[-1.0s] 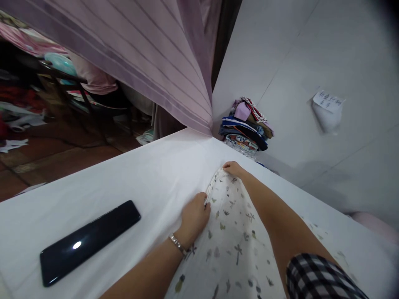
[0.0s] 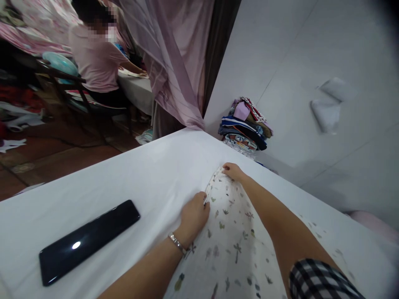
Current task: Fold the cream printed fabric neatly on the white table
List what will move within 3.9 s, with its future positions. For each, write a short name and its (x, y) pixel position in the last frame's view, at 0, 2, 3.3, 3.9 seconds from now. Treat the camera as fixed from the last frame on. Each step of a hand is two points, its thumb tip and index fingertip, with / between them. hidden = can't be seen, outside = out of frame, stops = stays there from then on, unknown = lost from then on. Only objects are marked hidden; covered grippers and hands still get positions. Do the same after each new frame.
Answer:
right hand: (223, 172)/(222, 170) (236, 166)/(234, 162) (224, 173)/(223, 171) (221, 163)/(220, 162)

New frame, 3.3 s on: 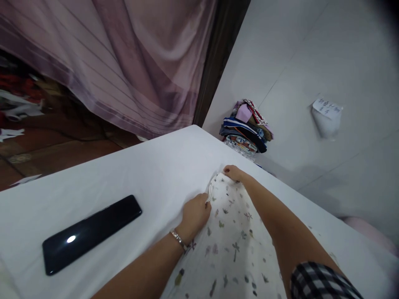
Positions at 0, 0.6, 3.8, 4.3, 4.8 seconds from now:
cream printed fabric: (250, 242) (244, 236) (239, 237) (240, 237) (229, 236)
left hand: (208, 203)/(208, 203) (203, 200)/(204, 193) (205, 195)/(203, 189) (205, 196)/(202, 188) unknown
right hand: (225, 173)/(223, 171) (222, 164)/(220, 162) (274, 199)/(276, 197) (303, 216)/(304, 218) (307, 219)/(314, 215)

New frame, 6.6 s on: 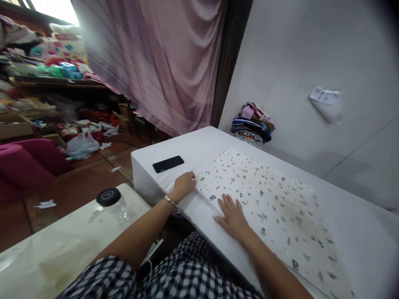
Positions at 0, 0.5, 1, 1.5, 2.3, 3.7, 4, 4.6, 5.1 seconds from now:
left hand: (194, 183)/(194, 181) (193, 185)/(192, 182) (197, 181)/(196, 182) (199, 180)/(195, 183) (207, 172)/(204, 174) (211, 168)/(209, 169) stops

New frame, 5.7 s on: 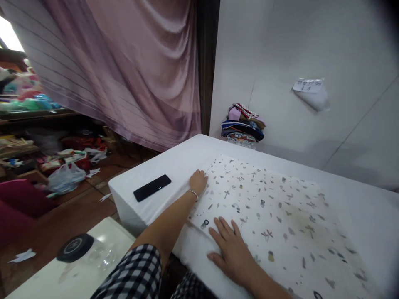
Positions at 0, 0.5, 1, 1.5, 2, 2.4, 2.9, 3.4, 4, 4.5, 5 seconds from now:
left hand: (207, 177)/(205, 176) (206, 174)/(204, 175) (206, 175)/(202, 175) (204, 179)/(203, 177) (204, 181)/(207, 181) (203, 182)/(206, 179) (200, 186)/(198, 189) (199, 204)/(202, 203) (185, 200)/(188, 197) (176, 203)/(181, 200) (177, 214)/(178, 211)

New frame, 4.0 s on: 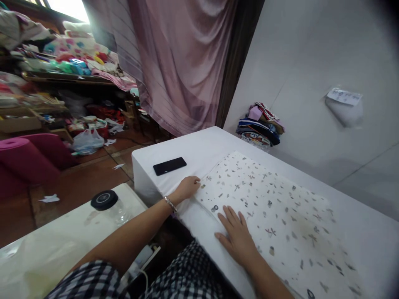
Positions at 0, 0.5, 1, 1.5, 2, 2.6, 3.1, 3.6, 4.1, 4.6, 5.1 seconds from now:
left hand: (198, 183)/(200, 181) (190, 183)/(194, 183) (190, 193)/(190, 191) (194, 191)/(194, 193) (208, 176)/(204, 181) (210, 177)/(207, 179) (208, 173)/(206, 176) unknown
right hand: (218, 235)/(218, 215) (205, 202)/(206, 191) (197, 194)/(198, 193) (197, 195)/(197, 193) (204, 192)/(202, 188) (202, 193)/(200, 190) (196, 199)/(194, 195) (205, 191)/(201, 188) (209, 186)/(207, 179) (212, 185)/(215, 177) unknown

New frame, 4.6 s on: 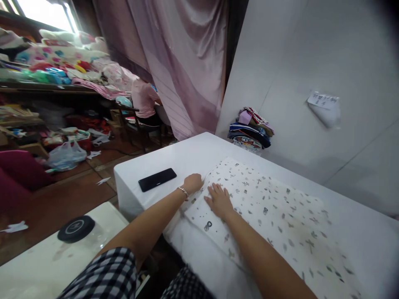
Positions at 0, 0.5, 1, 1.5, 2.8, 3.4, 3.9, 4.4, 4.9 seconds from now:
cream printed fabric: (270, 219) (270, 219) (269, 219) (268, 218) (261, 213) stops
left hand: (202, 183)/(200, 183) (208, 177)/(205, 178) (210, 177)/(208, 178) (209, 175)/(209, 176) (207, 173)/(207, 177) (208, 174)/(209, 176) (206, 173)/(207, 174) stops

